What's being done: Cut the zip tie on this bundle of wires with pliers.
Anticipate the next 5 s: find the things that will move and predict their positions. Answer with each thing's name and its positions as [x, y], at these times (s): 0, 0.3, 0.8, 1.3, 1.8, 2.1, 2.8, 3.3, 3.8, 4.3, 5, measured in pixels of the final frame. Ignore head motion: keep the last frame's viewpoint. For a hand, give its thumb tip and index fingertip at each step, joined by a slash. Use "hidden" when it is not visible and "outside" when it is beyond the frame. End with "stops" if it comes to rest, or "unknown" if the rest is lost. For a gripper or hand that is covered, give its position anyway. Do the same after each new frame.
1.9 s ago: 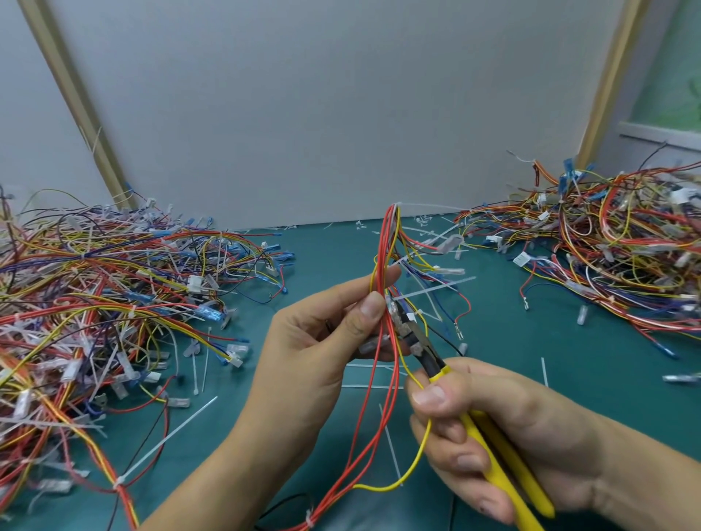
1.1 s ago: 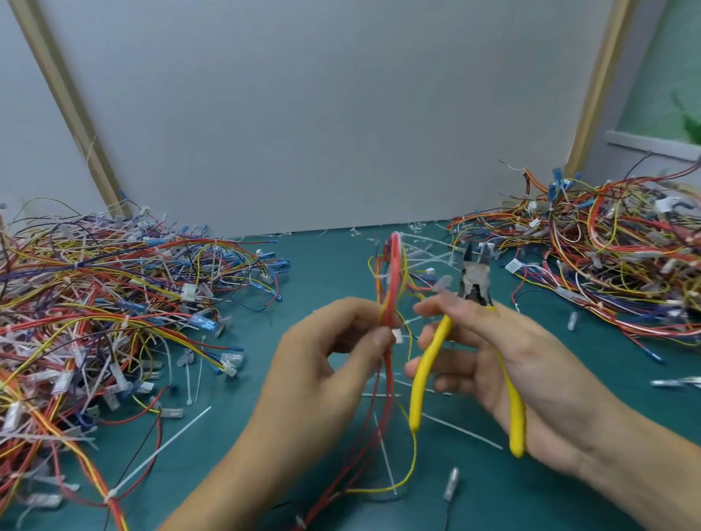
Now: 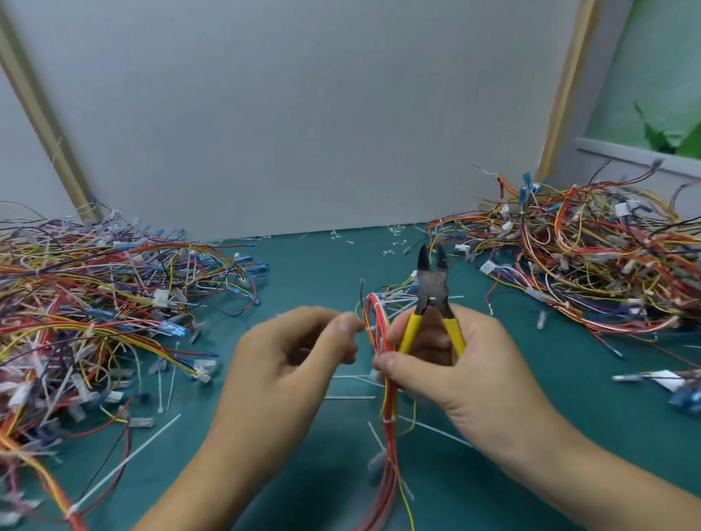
yellow-handled cutting pliers: [433, 323] [410, 349] [443, 337] [407, 404] [419, 390] [417, 391] [421, 388] [422, 390] [427, 375] [457, 324] [426, 368]
zip-tied bundle of colored wires: [383, 350] [371, 357] [348, 330] [340, 308] [357, 306] [355, 305] [362, 307] [365, 308] [331, 312] [398, 335] [332, 330]
left hand: [361, 316]/[371, 338] [368, 344]/[376, 350] [345, 319]/[352, 322] [349, 316]/[358, 316] [365, 327]/[371, 322] [369, 326]/[373, 321] [368, 332]/[374, 326] [376, 330]/[376, 328] [335, 311]/[341, 310] [392, 357]/[395, 362] [342, 309]/[348, 314]
right hand: [372, 363]/[385, 345] [365, 383]/[370, 374] [399, 335]/[421, 374] [369, 411]/[396, 452] [388, 398]/[421, 442] [383, 406]/[420, 447] [377, 396]/[405, 435] [384, 377]/[399, 424] [385, 356]/[412, 407] [401, 315]/[395, 310] [375, 374]/[394, 416]

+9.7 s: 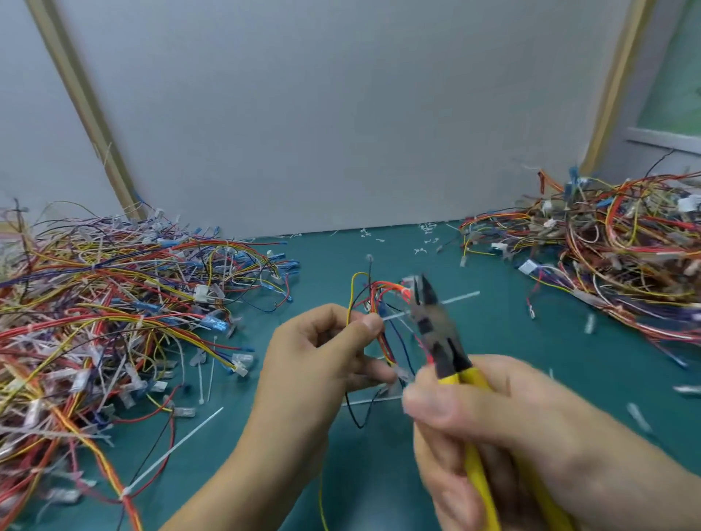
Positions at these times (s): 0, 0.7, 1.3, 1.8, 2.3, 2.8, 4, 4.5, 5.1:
yellow-handled cutting pliers: hidden hidden hidden hidden [466, 388] [472, 355] [463, 380] [494, 338] [483, 335]
zip-tied bundle of colored wires: hidden hidden hidden hidden [408, 278] [410, 268] [403, 287] [413, 285] [398, 290]

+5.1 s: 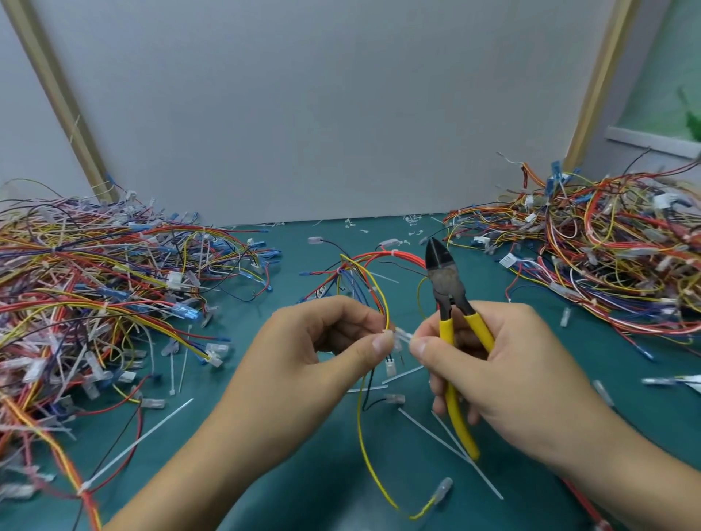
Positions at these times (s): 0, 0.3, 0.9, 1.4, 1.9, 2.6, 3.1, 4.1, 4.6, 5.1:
yellow-handled cutting pliers: [462, 326] [466, 352] [426, 394] [433, 390] [486, 320] [489, 313] [477, 333] [440, 376] [419, 361] [419, 346]
zip-tied bundle of colored wires: [378, 279] [366, 283] [363, 302] [366, 299] [385, 279] [387, 303] [335, 336] [368, 326] [365, 305] [373, 303]
left hand: [391, 340]/[388, 341] [356, 309]/[359, 302] [373, 310]/[381, 290] [383, 313]/[387, 294] [396, 344]/[394, 342] [360, 271]/[362, 371] [345, 295]/[339, 278] [383, 305]/[384, 302] [363, 283]/[374, 281] [370, 277]/[378, 275]
right hand: [415, 338]/[418, 352] [393, 369]/[411, 378] [371, 420]/[408, 440] [384, 414]/[426, 434] [430, 315]/[428, 312] [437, 296]/[444, 296] [405, 333]/[427, 354] [391, 391]/[415, 408] [368, 370]/[391, 394] [374, 349]/[390, 368]

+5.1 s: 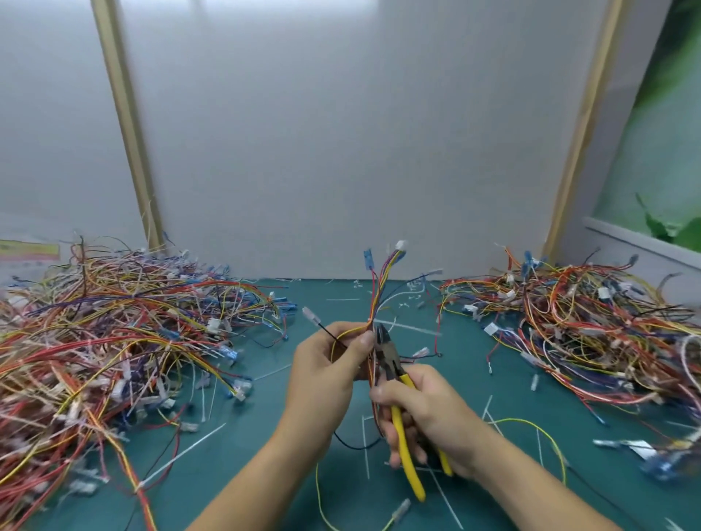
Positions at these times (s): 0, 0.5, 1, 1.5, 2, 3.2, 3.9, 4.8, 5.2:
yellow-handled cutting pliers: [403, 392] [399, 393] [399, 392] [400, 391] [401, 389] [448, 342] [491, 317] [441, 337] [430, 342]
zip-tied bundle of colored wires: [371, 356] [369, 357] [370, 353] [371, 353] [366, 355] [351, 348] [381, 351] [395, 348] [390, 347]
left hand: [370, 336]/[376, 334] [369, 335]/[373, 332] [370, 334]/[377, 333] [373, 339]/[378, 334] [364, 333]/[371, 329] [332, 321]/[328, 304] [301, 299]/[324, 287] [384, 327]/[409, 312] [351, 322]/[360, 332]
right hand: [369, 393]/[380, 408] [366, 393]/[377, 412] [366, 388]/[376, 409] [365, 383]/[377, 409] [367, 374]/[383, 406] [435, 311]/[419, 329] [466, 287]/[444, 304] [395, 341]/[399, 322] [390, 348]/[396, 347]

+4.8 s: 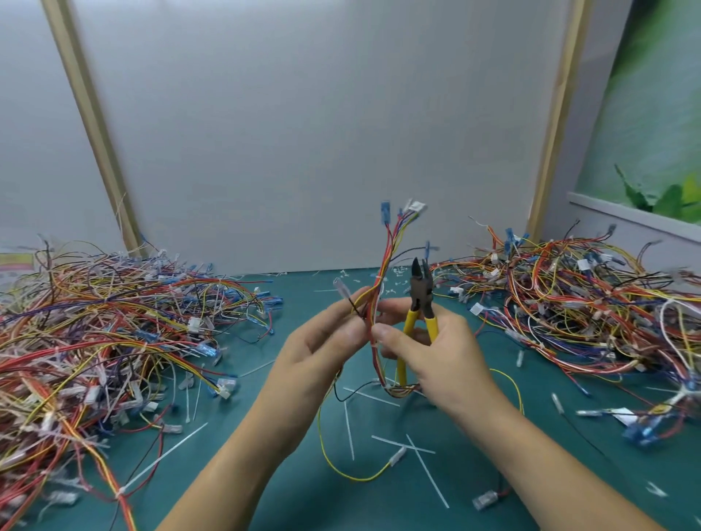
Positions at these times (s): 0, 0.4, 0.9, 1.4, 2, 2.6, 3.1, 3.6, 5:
yellow-handled cutting pliers: [419, 321] [409, 326] [447, 303] [447, 302] [458, 296] [446, 298] [469, 294] [383, 464] [315, 482]
zip-tied bundle of colored wires: [373, 334] [370, 334] [405, 312] [409, 310] [419, 320] [408, 343] [372, 373] [346, 265] [361, 278]
left hand: [359, 314]/[385, 297] [328, 312]/[338, 321] [342, 316]/[350, 331] [382, 346]/[380, 348] [397, 366]/[388, 361] [389, 355]/[407, 348] [352, 343]/[362, 334] [292, 250]/[289, 244] [305, 299]/[305, 294]
right hand: [374, 328]/[377, 308] [370, 335]/[376, 334] [405, 301]/[408, 296] [410, 304]/[403, 290] [419, 292]/[410, 283] [421, 284]/[407, 281] [433, 255]/[419, 254] outside [416, 310]/[409, 304]

